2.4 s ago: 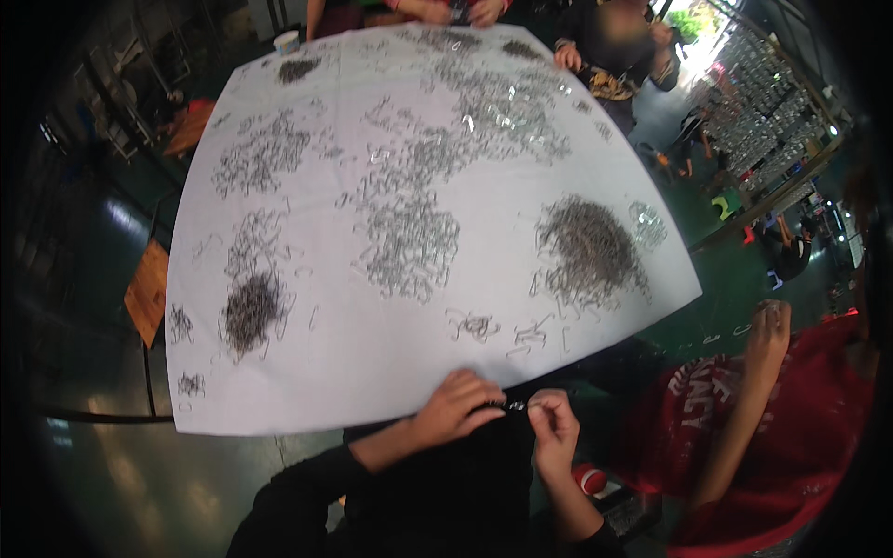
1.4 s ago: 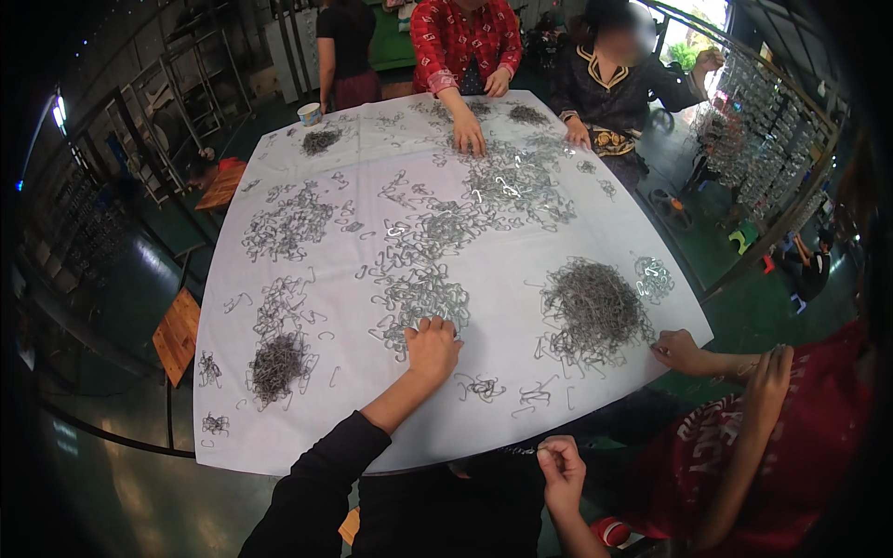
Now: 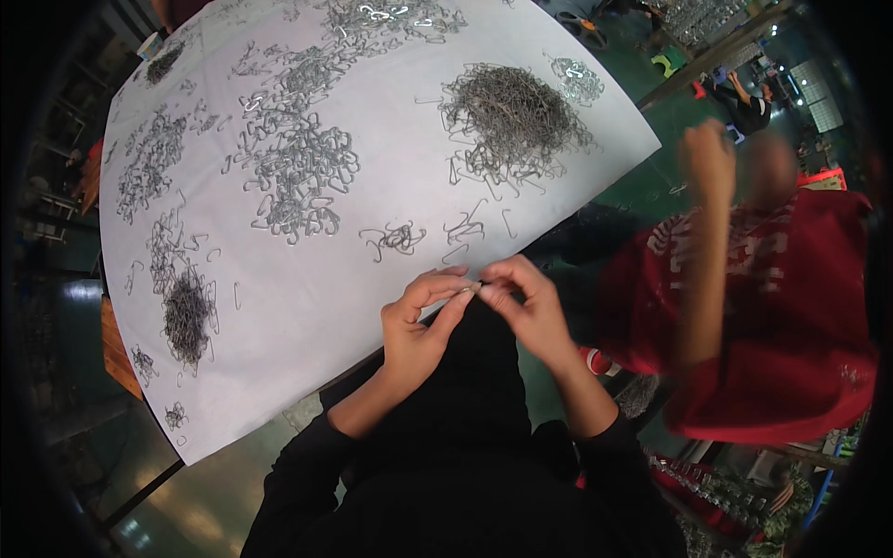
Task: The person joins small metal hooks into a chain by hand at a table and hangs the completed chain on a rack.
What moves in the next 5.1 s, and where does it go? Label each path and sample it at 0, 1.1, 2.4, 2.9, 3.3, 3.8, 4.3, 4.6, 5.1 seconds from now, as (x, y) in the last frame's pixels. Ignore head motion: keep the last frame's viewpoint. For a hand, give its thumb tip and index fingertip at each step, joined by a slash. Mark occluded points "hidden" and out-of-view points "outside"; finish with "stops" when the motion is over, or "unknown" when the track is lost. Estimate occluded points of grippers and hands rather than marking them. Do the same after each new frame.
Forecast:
long chain of metal hooks: (474, 286) (464, 290) (469, 298) (475, 277) (464, 276) (471, 279) (474, 283) (477, 291) (487, 305)
left hand: (463, 295)/(464, 285) (449, 298)/(437, 273) (338, 219)/(329, 207) (479, 265)/(471, 256) (463, 285)/(456, 276) (462, 286)/(451, 260) (472, 289)/(465, 264) (383, 237)/(376, 213) (315, 197)/(319, 189)
right hand: (484, 291)/(486, 278) (484, 279)/(477, 278) (488, 294)/(488, 290) (475, 293)/(477, 287) (510, 221)/(518, 219) (505, 258)/(494, 262) (503, 264)/(496, 260) (525, 281)/(520, 273) (494, 295)/(494, 285)

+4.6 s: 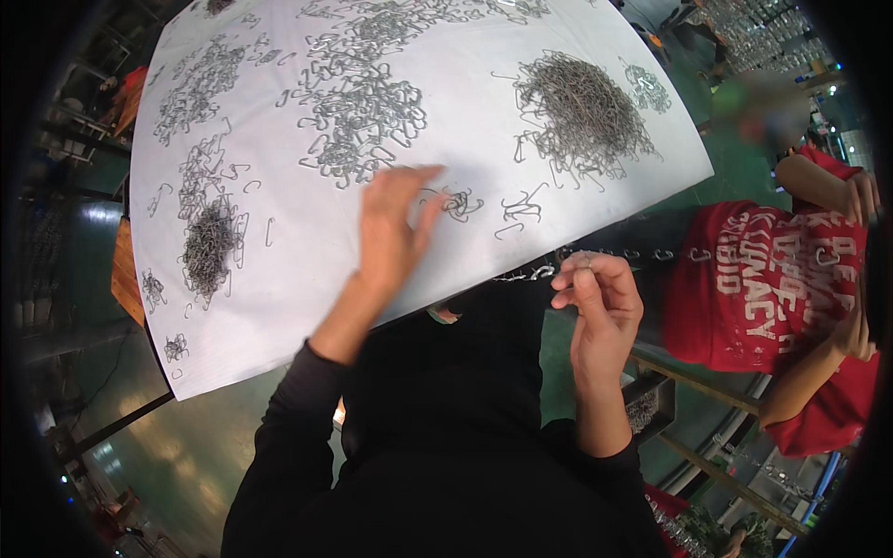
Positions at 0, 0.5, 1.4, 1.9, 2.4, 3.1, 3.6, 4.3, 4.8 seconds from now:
long chain of metal hooks: (530, 273) (538, 289) (520, 290) (500, 300) (519, 281) (512, 281) (502, 282) stops
left hand: (439, 198)/(437, 172) (370, 147)/(376, 140) (372, 159)/(379, 153) (506, 226)/(510, 218) (516, 276)/(522, 264) (501, 286)/(509, 278) (494, 290)/(501, 279) (495, 287)/(502, 274) (485, 279)/(492, 272)
right hand: (582, 273)/(578, 264) (548, 281)/(550, 270) (545, 278)/(541, 275) (526, 305)/(524, 296) (517, 294)/(526, 286) (536, 158)/(528, 146) (520, 148)/(515, 143) (487, 139)/(492, 135) (524, 119)/(521, 123)

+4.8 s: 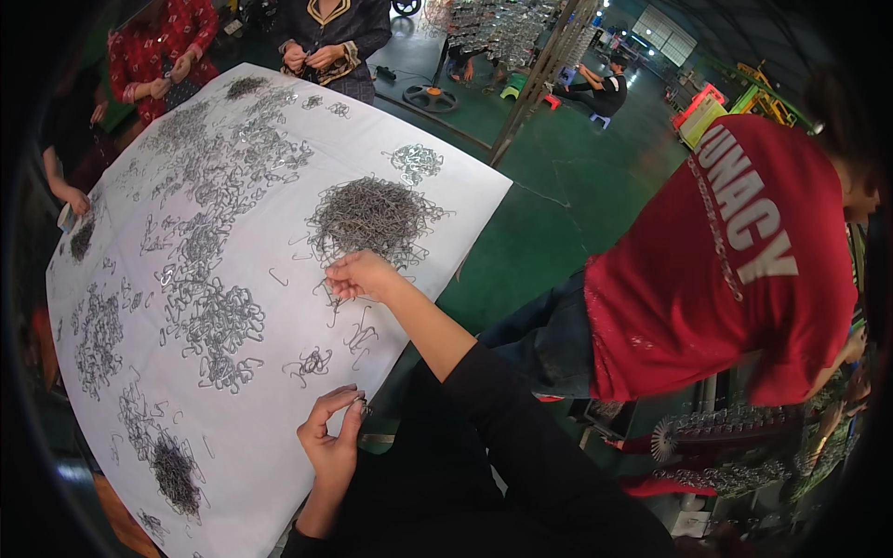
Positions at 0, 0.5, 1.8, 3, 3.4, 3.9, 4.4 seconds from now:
long chain of metal hooks: (363, 403) (360, 398) (371, 399) (374, 379) (367, 391) (373, 403) (378, 381)
left hand: (354, 407)/(355, 400) (356, 402)/(352, 395) (255, 367)/(251, 357) (361, 387)/(360, 377) (363, 400)/(361, 392) (368, 409)/(369, 401) (371, 392)/(371, 385)
right hand: (324, 270)/(325, 273) (341, 312)/(340, 310) (396, 380)/(397, 370) (387, 370)/(386, 360) (349, 289)/(351, 289) (279, 295)/(283, 283) (373, 335)/(366, 338)

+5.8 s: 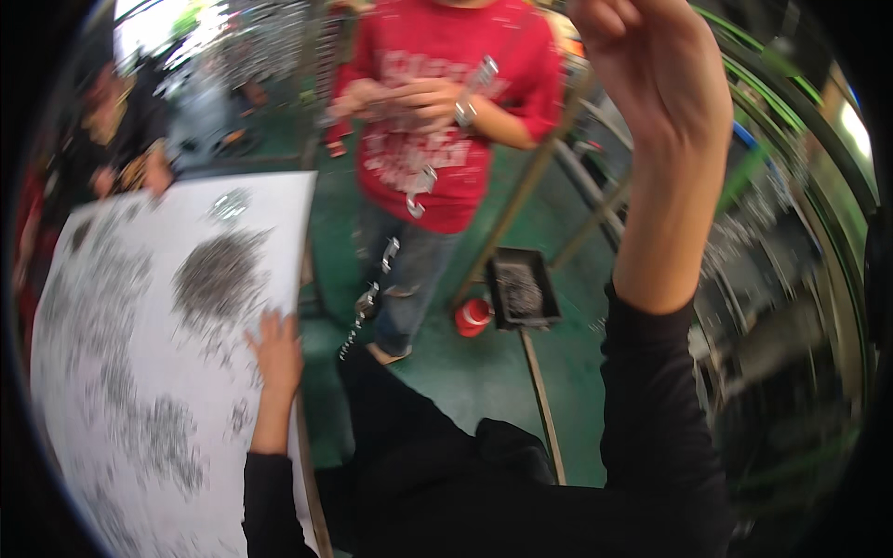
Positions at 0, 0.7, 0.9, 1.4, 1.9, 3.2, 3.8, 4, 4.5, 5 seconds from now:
long chain of metal hooks: (416, 195) (717, 283) (739, 311) (749, 321) (776, 297) (754, 285) (741, 277) stops
left hand: (285, 346)/(278, 319) (274, 349)/(278, 329) (269, 346)/(270, 336) (262, 353)/(262, 333) (258, 357)/(258, 336) (259, 367)/(264, 334) (250, 369)/(256, 335) (255, 364)/(256, 338) (262, 363)/(261, 342) (269, 358)/(268, 351)
right hand: outside (794, 133)/(789, 128) (811, 183)/(805, 172) (830, 235)/(826, 224) (825, 229)/(825, 225) (840, 207)/(839, 215) (582, 415)/(583, 417) (532, 434)/(528, 435) (461, 411)/(456, 404) (512, 440)/(512, 438)

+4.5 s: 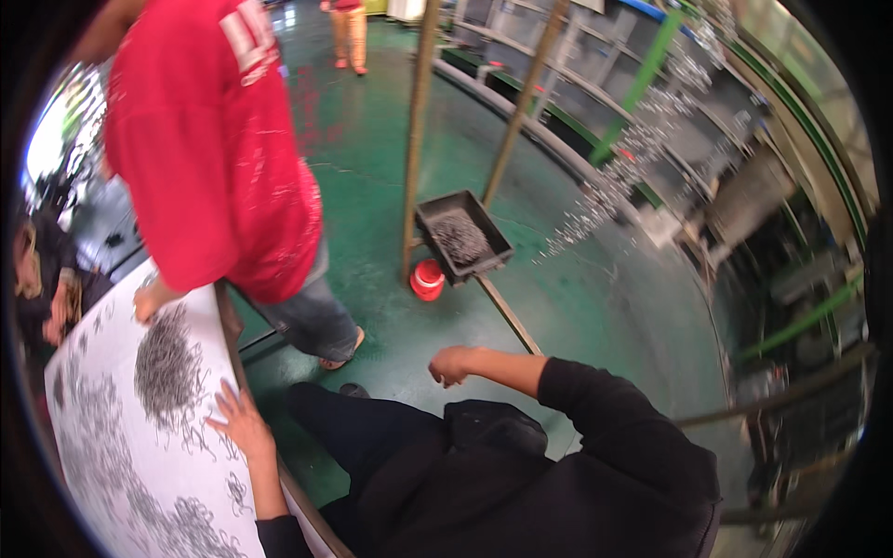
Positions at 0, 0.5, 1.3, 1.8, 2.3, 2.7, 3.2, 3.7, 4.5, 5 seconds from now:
left hand: (246, 411)/(238, 392) (252, 403)/(249, 397) (256, 472)/(245, 458) (255, 383)/(252, 375) (253, 383)/(253, 384) (251, 385)/(252, 383) (243, 391)/(244, 376) unknown
right hand: (449, 388)/(443, 382) (512, 400)/(512, 397) (273, 419)/(266, 412) (396, 372)/(393, 356) (381, 363)/(375, 350) (383, 382)/(374, 364) (360, 399)/(348, 388) (241, 424)/(231, 422) (226, 388)/(219, 385) (218, 414)/(213, 410)

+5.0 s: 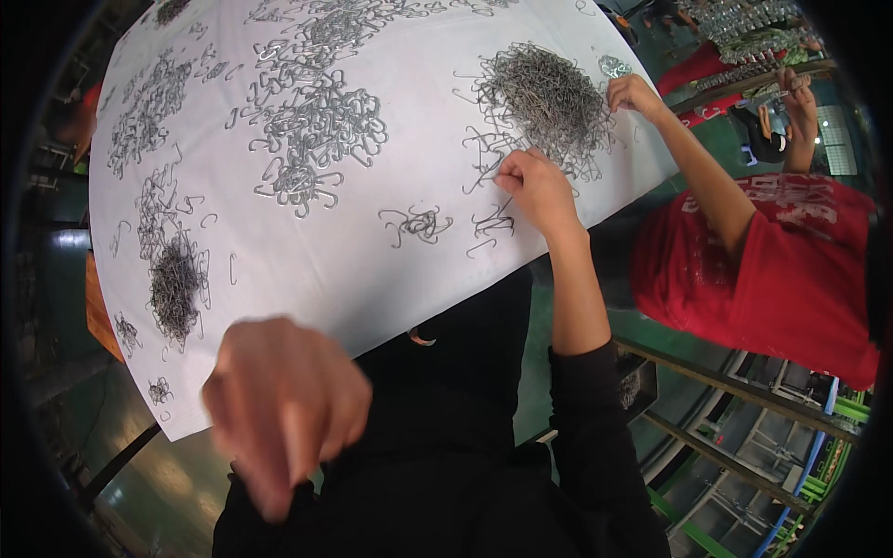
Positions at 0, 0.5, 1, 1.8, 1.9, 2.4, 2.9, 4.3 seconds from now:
thin dark wire hook: hidden hidden (484, 119) (451, 173) (451, 181) (452, 214) (436, 202) (413, 207)
shiny silver S-hook: hidden hidden hidden hidden hidden (345, 152) (418, 213) (411, 234)
left hand: (221, 443)/(277, 494) (366, 240)/(379, 235) (369, 244)/(381, 240) (355, 167)/(349, 147) (363, 170)/(355, 149) (353, 162)/(349, 146) (418, 214)/(407, 211) (327, 153)/(330, 145)
right hand: (503, 180)/(508, 174) (499, 162)/(487, 156) (494, 128)/(488, 121) (453, 179)/(452, 175) (453, 185)/(451, 184) (450, 219)/(450, 216) (442, 198)/(439, 197) (410, 214)/(419, 212)

